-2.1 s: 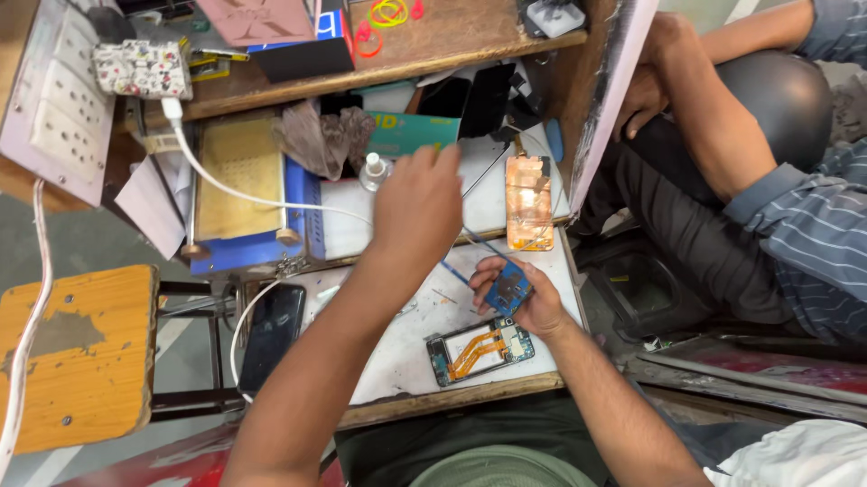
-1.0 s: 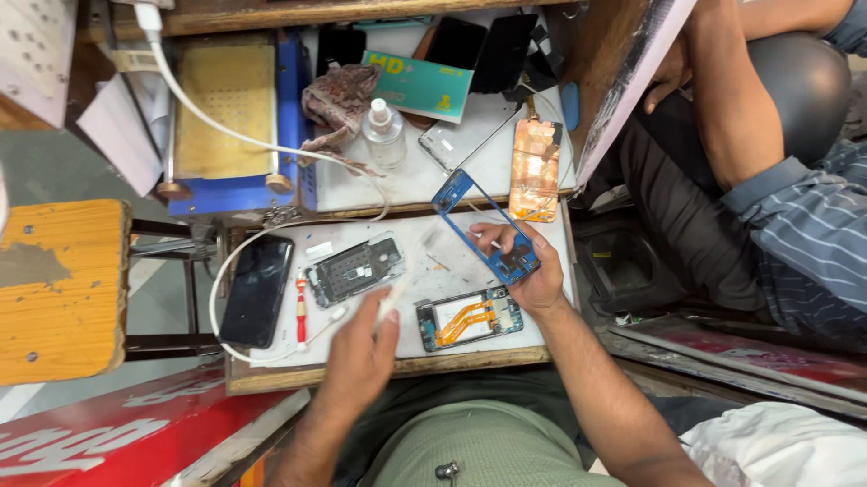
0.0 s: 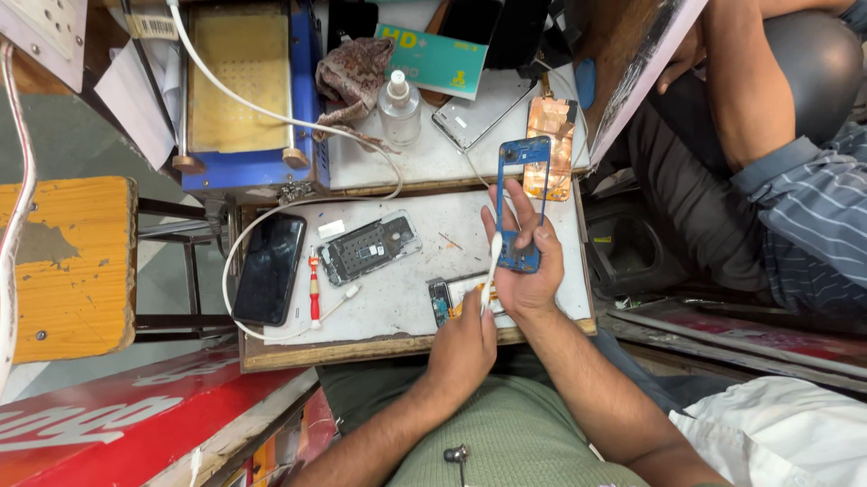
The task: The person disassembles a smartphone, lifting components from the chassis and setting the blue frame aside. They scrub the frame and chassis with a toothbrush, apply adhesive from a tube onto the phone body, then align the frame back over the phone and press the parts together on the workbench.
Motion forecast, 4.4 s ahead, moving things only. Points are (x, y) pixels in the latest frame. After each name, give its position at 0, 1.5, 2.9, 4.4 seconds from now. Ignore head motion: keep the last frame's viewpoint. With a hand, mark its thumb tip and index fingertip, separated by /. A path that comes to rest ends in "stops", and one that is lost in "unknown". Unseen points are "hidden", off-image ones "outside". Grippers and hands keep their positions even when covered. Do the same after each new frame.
blue phone frame: (523, 203) (528, 174) (498, 165) (496, 174)
white toothbrush: (490, 275) (476, 248) (415, 217) (462, 232)
left hand: (487, 308)/(475, 283) (464, 258)/(464, 235) (435, 229)/(438, 225) (459, 249)/(459, 225)
right hand: (539, 228)/(525, 247) (563, 188)/(554, 215) (536, 186)/(522, 214) (528, 215)/(523, 188)

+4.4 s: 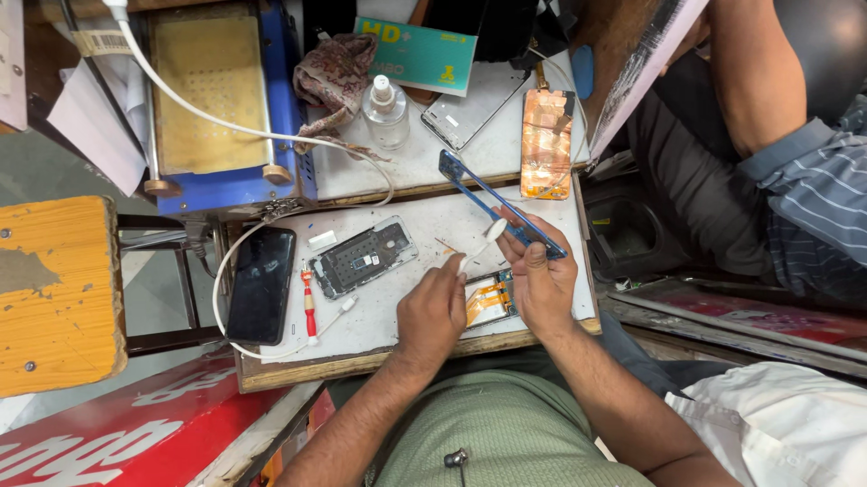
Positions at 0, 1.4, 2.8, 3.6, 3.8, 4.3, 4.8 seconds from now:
blue phone frame: (501, 204) (500, 204) (502, 204) (497, 240) (489, 241) (495, 245) (507, 247)
white toothbrush: (467, 265) (459, 265) (381, 248) (382, 266) (407, 269) (452, 260) (369, 266)
left hand: (465, 283)/(464, 258) (460, 290)/(460, 260) (377, 268)/(372, 246) (395, 282)/(389, 265) (424, 272)/(415, 256) (437, 270)/(434, 256) (373, 276)/(364, 263)
right hand: (539, 249)/(531, 218) (546, 237)/(531, 206) (551, 220)/(537, 201) (548, 241)/(535, 227) (539, 242)/(524, 227) (545, 250)/(530, 237) (555, 247)/(543, 237)

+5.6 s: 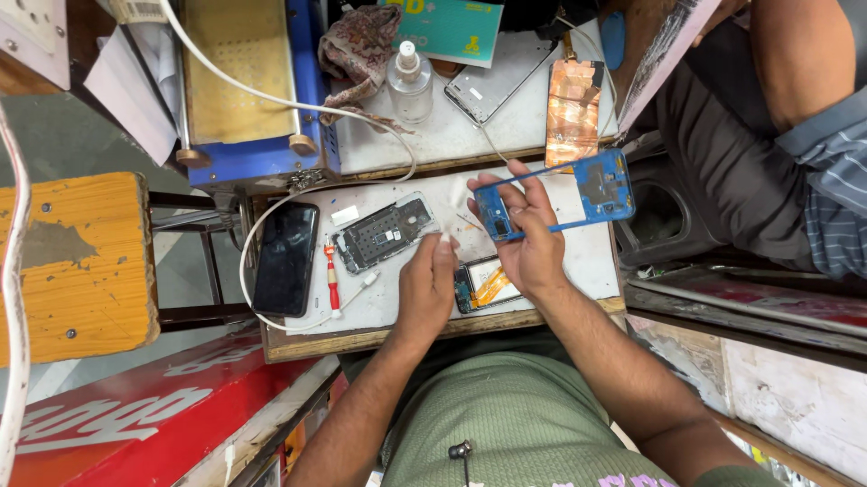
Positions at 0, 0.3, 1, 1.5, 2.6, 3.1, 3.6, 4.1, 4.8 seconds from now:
blue phone frame: (554, 196) (553, 188) (567, 195) (480, 205) (452, 199) stops
white toothbrush: (447, 235) (468, 261) (494, 268) (375, 243) (337, 240) stops
phone body with orange flex cables and HD+ screen film: (490, 283) (490, 283) (490, 283) (490, 283) (490, 283) (511, 270) (452, 229) (433, 260) (469, 255)
left hand: (449, 244)/(456, 243) (460, 267)/(461, 266) (488, 278)/(485, 279) (378, 254)/(367, 243) (506, 284)/(501, 242) (508, 267)/(498, 233) (446, 233)/(472, 202) (390, 237)/(463, 238) (417, 234)/(493, 234)
right hand: (511, 217)/(508, 163) (518, 210)/(506, 162) (531, 210)/(522, 175) (483, 227)/(478, 177) (565, 254)/(570, 218) (547, 260)/(544, 220) (571, 229)/(533, 199) (675, 411)/(603, 431) (558, 236)/(497, 225)

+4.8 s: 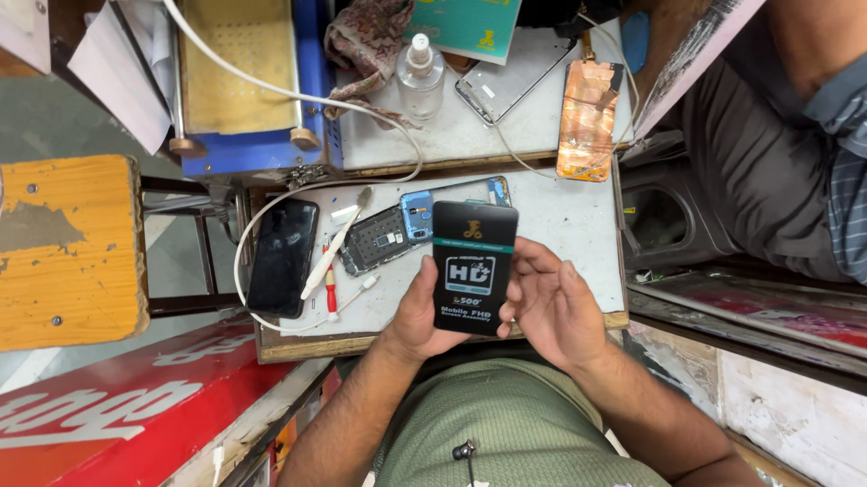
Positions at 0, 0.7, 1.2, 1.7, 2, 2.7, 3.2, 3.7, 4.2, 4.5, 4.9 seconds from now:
phone body with orange flex cables and HD+ screen film: (471, 268) (482, 268) (534, 315) (502, 284) (485, 275) (473, 266) (474, 266) (492, 266) (513, 234) (518, 243) (529, 241)
left hand: (421, 256)/(502, 259) (433, 255)/(510, 259) (527, 363)/(548, 304) (461, 299)/(522, 273) (439, 270)/(513, 265) (431, 255)/(500, 257) (432, 257)/(501, 258) (457, 259)/(506, 259) (480, 284)/(482, 253) (480, 290)/(483, 257) (398, 294)/(382, 274)
right hand: (572, 265)/(506, 246) (568, 261)/(517, 243) (603, 262)/(548, 273) (597, 245)/(531, 263) (584, 236)/(526, 258) (553, 237)/(512, 238) (538, 254)/(512, 244) (509, 268)/(497, 268) (524, 249)/(513, 234) (515, 270)/(504, 242) (525, 265)/(523, 230)

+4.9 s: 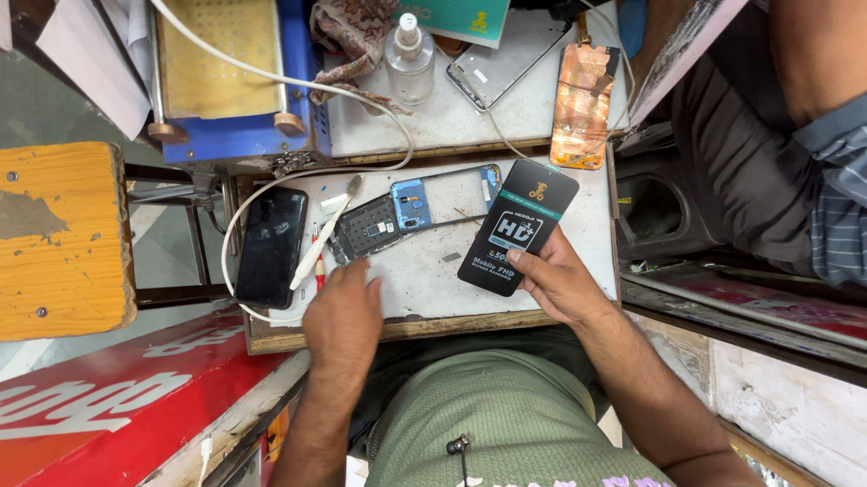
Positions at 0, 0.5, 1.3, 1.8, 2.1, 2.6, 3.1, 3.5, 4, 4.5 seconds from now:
phone body with orange flex cables and HD+ screen film: (518, 227) (493, 222) (465, 218) (463, 223) (464, 232) (456, 249) (438, 253) (450, 255) (466, 254) (450, 255)
white charging cable: (282, 179) (277, 182) (266, 182) (267, 184) (272, 182) (271, 182) (271, 190) stops
left hand: (384, 282)/(368, 262) (417, 289)/(411, 269) (416, 283)/(408, 266) (419, 291)/(407, 268) (384, 325)/(374, 302) (363, 340)/(354, 329) (339, 352)/(320, 346) (357, 360)/(340, 353) (439, 287)/(433, 256) (461, 297)/(417, 225)
right hand: (514, 252)/(512, 217) (488, 244)/(491, 212) (456, 238)/(463, 210) (452, 247)/(459, 221) (455, 255)/(462, 225) (449, 271)/(454, 242) (433, 277)/(436, 246) (445, 281)/(447, 250) (465, 279)/(462, 251) (470, 279)/(453, 253)

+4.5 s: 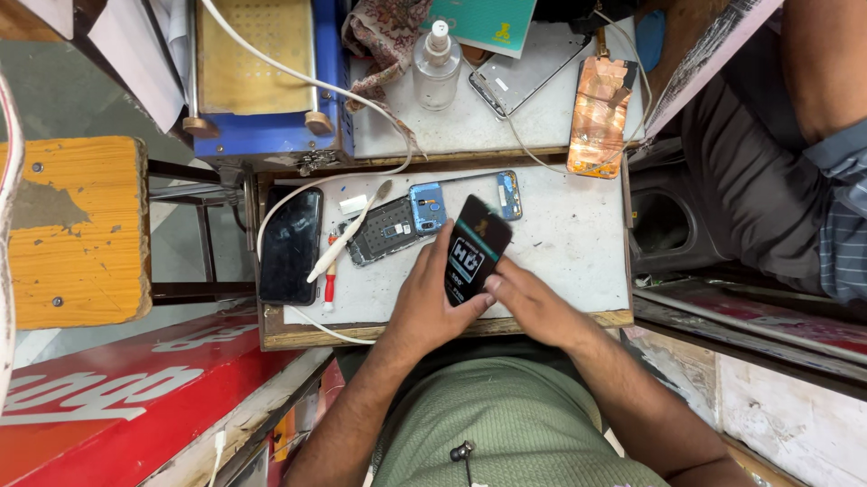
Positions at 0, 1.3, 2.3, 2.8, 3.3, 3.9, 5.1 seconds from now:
phone body with orange flex cables and HD+ screen film: (473, 254) (446, 238) (483, 236) (484, 237) (478, 243) (497, 248) (500, 248)
left hand: (482, 296)/(442, 224) (473, 272)/(417, 211) (436, 293)/(439, 266) (438, 287)/(439, 279) (435, 287)/(430, 275) (436, 300)/(444, 279) (446, 297)/(443, 286)
right hand: (492, 279)/(474, 253) (473, 283)/(463, 252) (494, 256)/(475, 254) (494, 255)/(475, 254) (487, 258)/(482, 219) (536, 229)/(507, 193) (538, 226)/(507, 196)

